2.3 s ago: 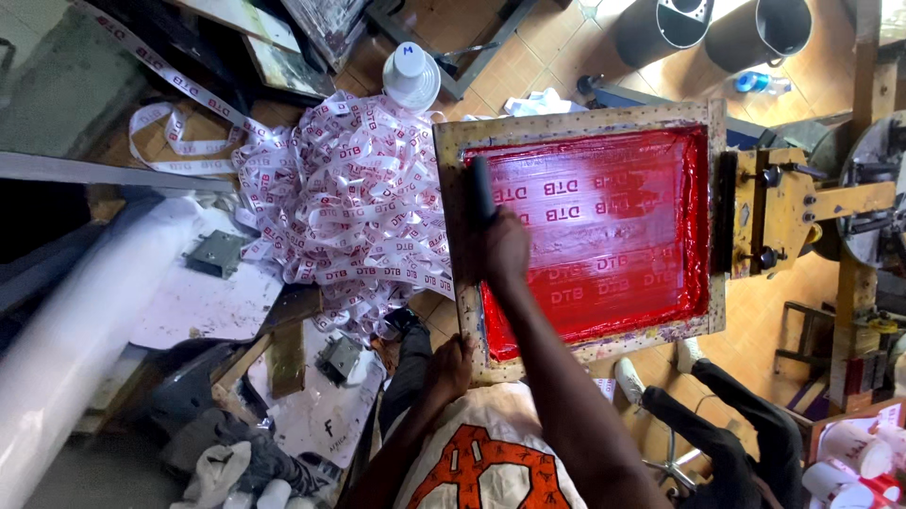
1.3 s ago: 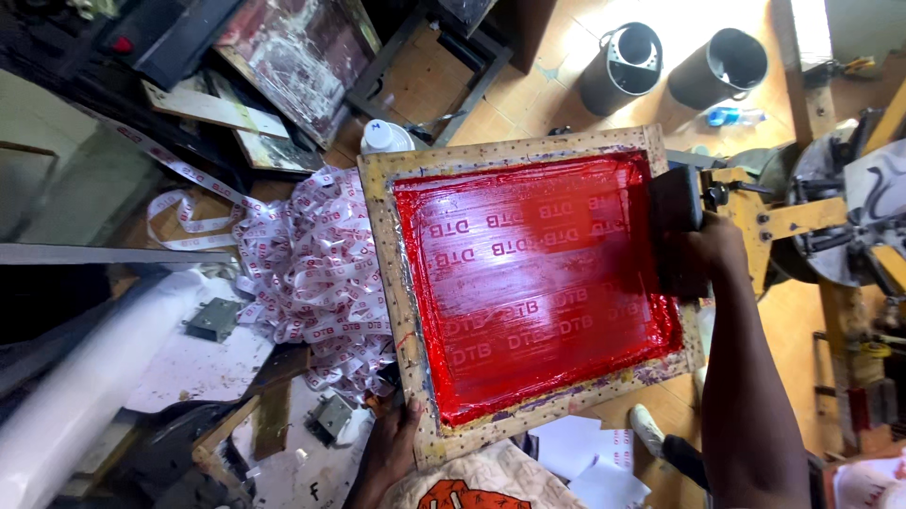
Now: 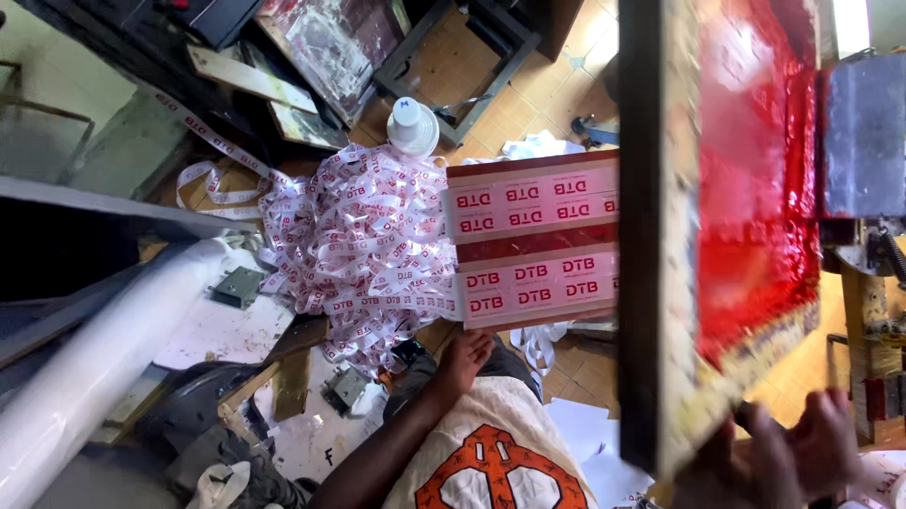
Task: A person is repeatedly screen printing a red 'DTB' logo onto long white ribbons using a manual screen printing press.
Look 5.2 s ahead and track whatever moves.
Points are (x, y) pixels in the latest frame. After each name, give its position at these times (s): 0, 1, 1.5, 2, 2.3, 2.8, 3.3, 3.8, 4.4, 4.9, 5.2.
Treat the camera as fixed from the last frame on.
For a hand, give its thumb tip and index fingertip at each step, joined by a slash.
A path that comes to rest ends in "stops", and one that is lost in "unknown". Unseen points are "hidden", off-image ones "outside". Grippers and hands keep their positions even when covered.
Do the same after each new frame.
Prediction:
wooden screen frame with red ink: (733, 212) (836, 39) (836, 39) (836, 39) (836, 39) hidden hidden hidden hidden hidden hidden
white DTB ribbon: (538, 297) (549, 289) (592, 289) (484, 291) (464, 290) (456, 289) (458, 291) (461, 292) (458, 292) (465, 291) (493, 289)
left hand: (479, 331)/(480, 332) (446, 313)/(444, 317) (447, 322)/(438, 315) (276, 316)/(278, 317) (250, 316)/(259, 315) (240, 317)/(249, 315) (246, 315)/(253, 313) (250, 319)/(261, 318) (254, 318)/(266, 317) (294, 314)/(297, 317) (484, 291)/(488, 275)
right hand: (745, 446)/(793, 448) (661, 269)/(656, 272) (742, 312)/(732, 288) (655, 285)/(657, 280) (643, 276)/(644, 280) (644, 273)/(645, 280) (644, 272)/(646, 282) (647, 273)/(648, 280) (646, 275)/(648, 284) (640, 279)/(650, 280) (557, 293)/(574, 278)

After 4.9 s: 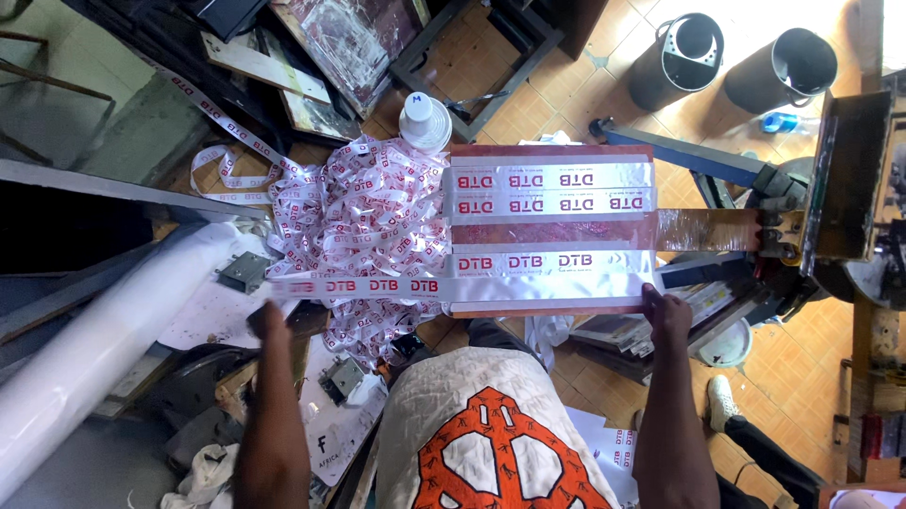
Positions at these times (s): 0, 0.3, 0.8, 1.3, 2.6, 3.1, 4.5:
white DTB ribbon: (460, 288) (481, 289) (548, 289) stops
white DTB ribbon: (549, 262) (549, 262) (549, 262) (542, 264) (485, 264) (480, 267) (548, 264)
left hand: (285, 301)/(288, 303) (471, 292)/(476, 275) (427, 276)/(428, 278) (414, 268)/(425, 282) (277, 282)/(289, 283) (282, 280)/(292, 282) (438, 222)/(436, 220)
right hand: (641, 289)/(652, 290) (549, 298)/(568, 284) (663, 277)/(655, 282) (669, 257)/(654, 255) (642, 258)/(648, 270) (643, 258)/(649, 270) (614, 270)/(613, 271)

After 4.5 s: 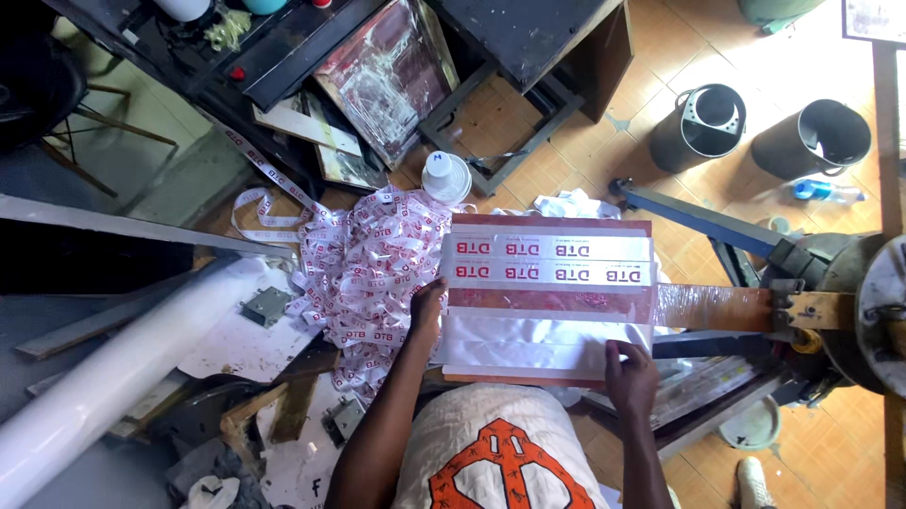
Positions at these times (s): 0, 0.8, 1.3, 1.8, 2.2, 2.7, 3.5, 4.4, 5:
white DTB ribbon: (545, 273) (525, 276) (497, 286) (460, 285) (449, 285) (453, 290) (523, 291) (538, 298) (538, 298)
white DTB ribbon: (548, 247) (548, 247) (548, 247) (548, 247) (548, 247) (548, 247) (548, 247) (540, 269) (543, 272)
left hand: (444, 279)/(444, 277) (425, 290)/(426, 297) (297, 293)/(301, 295) (253, 292)/(263, 293) (246, 294)/(259, 296) (253, 298)/(266, 300) (472, 319)/(465, 291) (441, 281)/(442, 287) (456, 285)/(460, 285)
right hand: (611, 342)/(611, 342) (681, 285)/(646, 267) (687, 282)/(678, 284) (648, 284)/(663, 286) (641, 285)/(657, 282) (641, 288)/(662, 289) (586, 317)/(603, 297) (576, 303)/(563, 309) (655, 267)/(608, 264)

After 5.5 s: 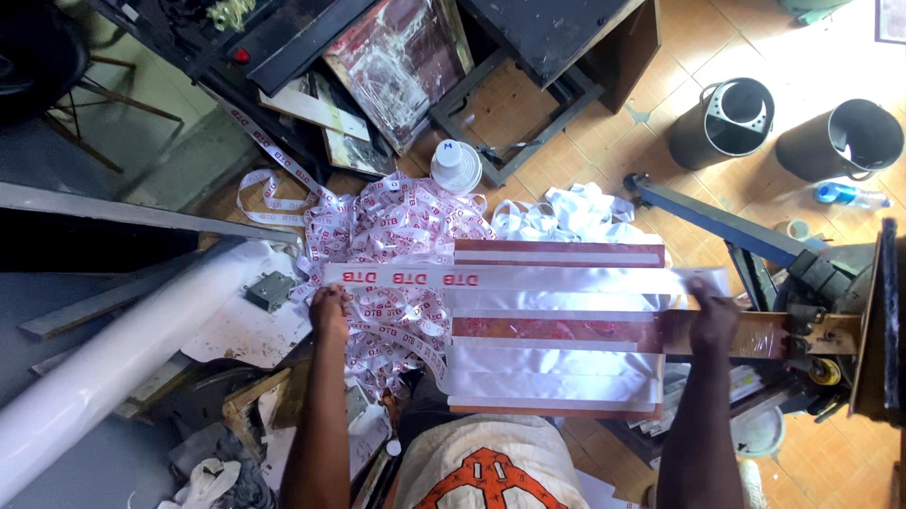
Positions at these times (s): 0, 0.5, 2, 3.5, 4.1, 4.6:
wooden screen frame with red ink: hidden hidden outside outside (600, 375) (561, 328)
dark squeegee: hidden hidden outside outside outside (757, 313)
white DTB ribbon: (510, 280) (482, 278) (555, 278) hidden hidden hidden
yellow rotating press carousel: (886, 328) (886, 328) (886, 328) outside outside outside
left hand: (336, 287)/(340, 288) (302, 285)/(310, 285) (442, 373)/(446, 350) outside outside/(450, 493) (424, 399)/(428, 403)
right hand: (687, 280)/(688, 279) (654, 282)/(669, 283) (508, 382)/(524, 360) outside outside (746, 319)/(781, 313)

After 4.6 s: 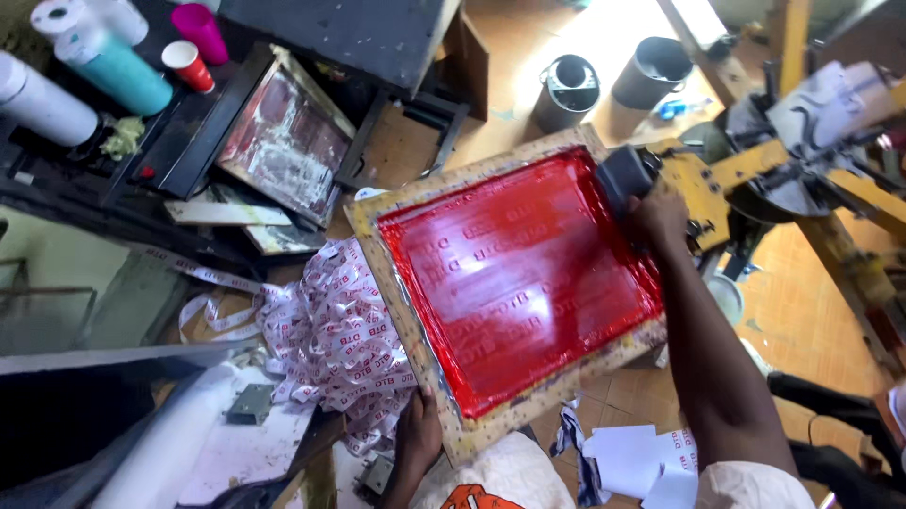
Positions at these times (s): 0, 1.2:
dark squeegee: (624, 184) (586, 256)
left hand: (427, 387)/(434, 395) (449, 412)/(443, 397)
right hand: (626, 197)/(645, 181) (600, 275)/(609, 268)

